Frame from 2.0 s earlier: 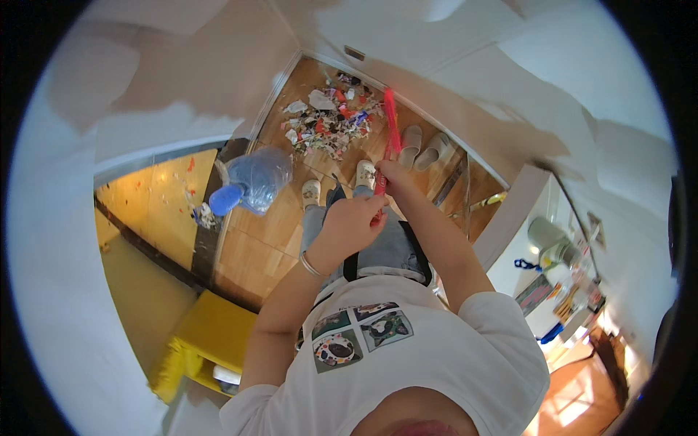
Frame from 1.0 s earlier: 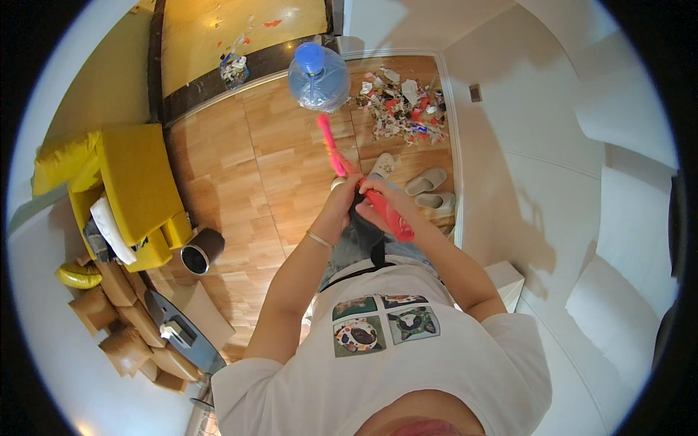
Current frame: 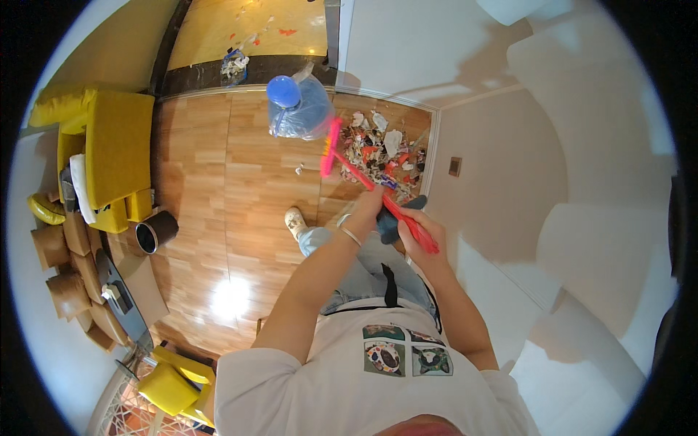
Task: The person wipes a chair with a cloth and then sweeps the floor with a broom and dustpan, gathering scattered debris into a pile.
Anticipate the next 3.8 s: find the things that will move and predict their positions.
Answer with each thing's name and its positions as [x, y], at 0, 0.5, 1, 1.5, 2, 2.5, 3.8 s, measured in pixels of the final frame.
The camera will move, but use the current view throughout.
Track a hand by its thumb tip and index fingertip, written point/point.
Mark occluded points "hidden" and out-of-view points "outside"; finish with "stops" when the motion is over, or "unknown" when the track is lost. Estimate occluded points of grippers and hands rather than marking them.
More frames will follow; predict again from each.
red broom with pink head: [359, 174] [393, 166] [322, 199] [374, 192] [413, 202] [438, 246] [436, 209]
dark gray cloth: [393, 222] [410, 207] [352, 238] [408, 224] [430, 247] [435, 273] [419, 256]
pile of paper scraps and debris: [382, 153] [387, 154] [387, 157] [387, 160] [406, 162] [426, 166] [431, 145]
left hand: [381, 186]/[388, 193] [413, 179]/[415, 189] [349, 202]/[352, 207] [407, 195]/[408, 199] [444, 224]/[445, 233] [445, 262]/[444, 270] [434, 234]/[432, 244]
right hand: [401, 224]/[403, 211] [424, 222]/[428, 206] [371, 239]/[370, 224] [414, 223]/[413, 208] [449, 268]/[452, 257] [447, 289]/[452, 287] [443, 271]/[447, 268]

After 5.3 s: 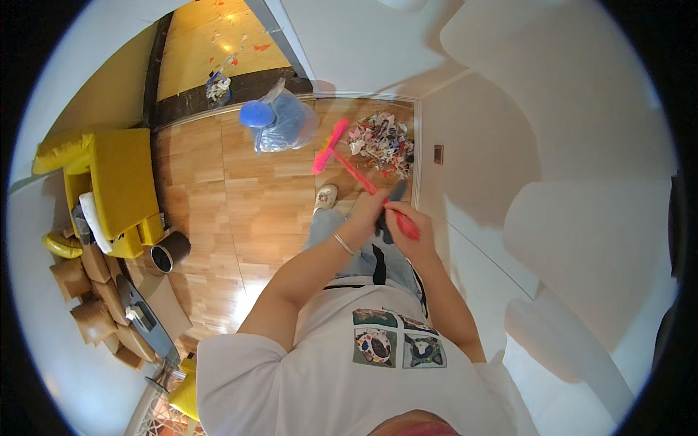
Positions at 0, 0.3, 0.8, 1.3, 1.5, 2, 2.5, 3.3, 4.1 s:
red broom with pink head: [357, 174] [356, 180] [360, 194] [304, 215] [290, 231] [260, 254] [242, 270] [266, 241] [235, 281]
dark gray cloth: [388, 216] [375, 215] [392, 241] [338, 243] [338, 226] [278, 253] [262, 265] [318, 258] [282, 277]
left hand: [387, 190]/[389, 197] [384, 186]/[387, 191] [395, 203]/[402, 212] [324, 209]/[339, 216] [314, 227]/[322, 229] [282, 263]/[285, 262] [258, 273]/[263, 272] [304, 231]/[309, 232] [262, 260]/[268, 260]
right hand: [391, 214]/[391, 206] [384, 215]/[385, 204] [389, 251]/[390, 240] [318, 265]/[319, 260] [296, 274]/[300, 268] [264, 294]/[267, 286] [249, 309]/[247, 302] [289, 269]/[285, 261] [255, 303]/[252, 297]

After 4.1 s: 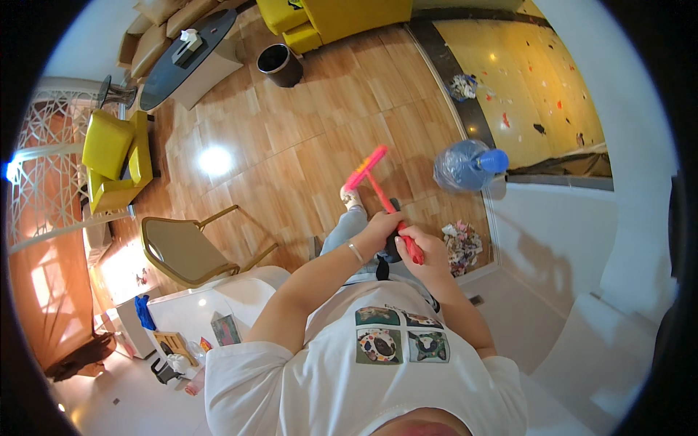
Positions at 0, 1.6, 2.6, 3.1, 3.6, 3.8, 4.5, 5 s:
red broom with pink head: [382, 195] [342, 73] [365, 92] [372, 103] [334, 128] [332, 128] [394, 160] [436, 234]
dark gray cloth: [393, 240] [347, 103] [402, 142] [359, 133] [354, 186] [330, 169] [387, 220] [407, 266]
left hand: [404, 214]/[405, 220] [359, 103]/[360, 106] [394, 121]/[385, 126] [385, 134]/[376, 144] [345, 167]/[339, 165] [346, 160]/[340, 160] [391, 189]/[386, 191] [427, 265]/[419, 269]
right hand: [399, 240]/[404, 233] [358, 111]/[361, 106] [399, 135]/[401, 131] [382, 150]/[383, 150] [344, 189]/[348, 180] [354, 174]/[351, 168] [394, 225]/[393, 213] [444, 299]/[440, 292]

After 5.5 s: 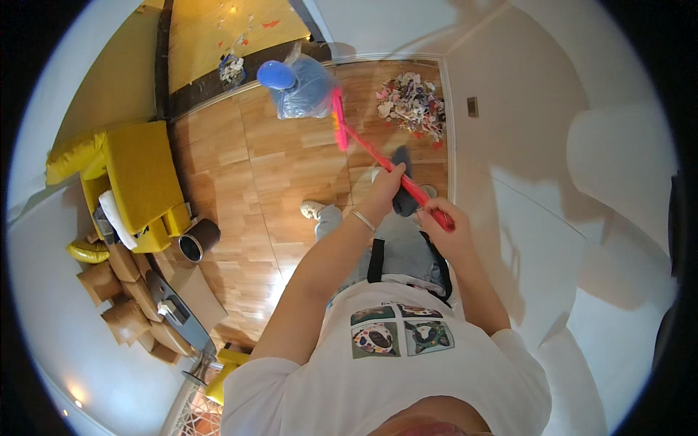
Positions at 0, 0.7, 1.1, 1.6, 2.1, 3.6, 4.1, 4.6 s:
red broom with pink head: [375, 153] [423, 173] [414, 176] [449, 179] [430, 183] [479, 168] stops
dark gray cloth: [405, 191] [445, 236] [433, 249] [463, 243] [412, 232] [459, 268] [363, 328] [271, 344]
left hand: [406, 165]/[408, 172] [456, 202]/[458, 207] [448, 205]/[449, 212] [481, 214]/[478, 222] [438, 218]/[435, 206] [475, 274]/[473, 276] [352, 327]/[357, 325] [294, 352]/[290, 348]
right hand: [422, 215]/[425, 211] [461, 243]/[462, 238] [444, 239]/[445, 233] [510, 232]/[510, 229] [494, 239]/[496, 235] [444, 276]/[453, 278] [336, 347]/[342, 344] [252, 353]/[257, 352]

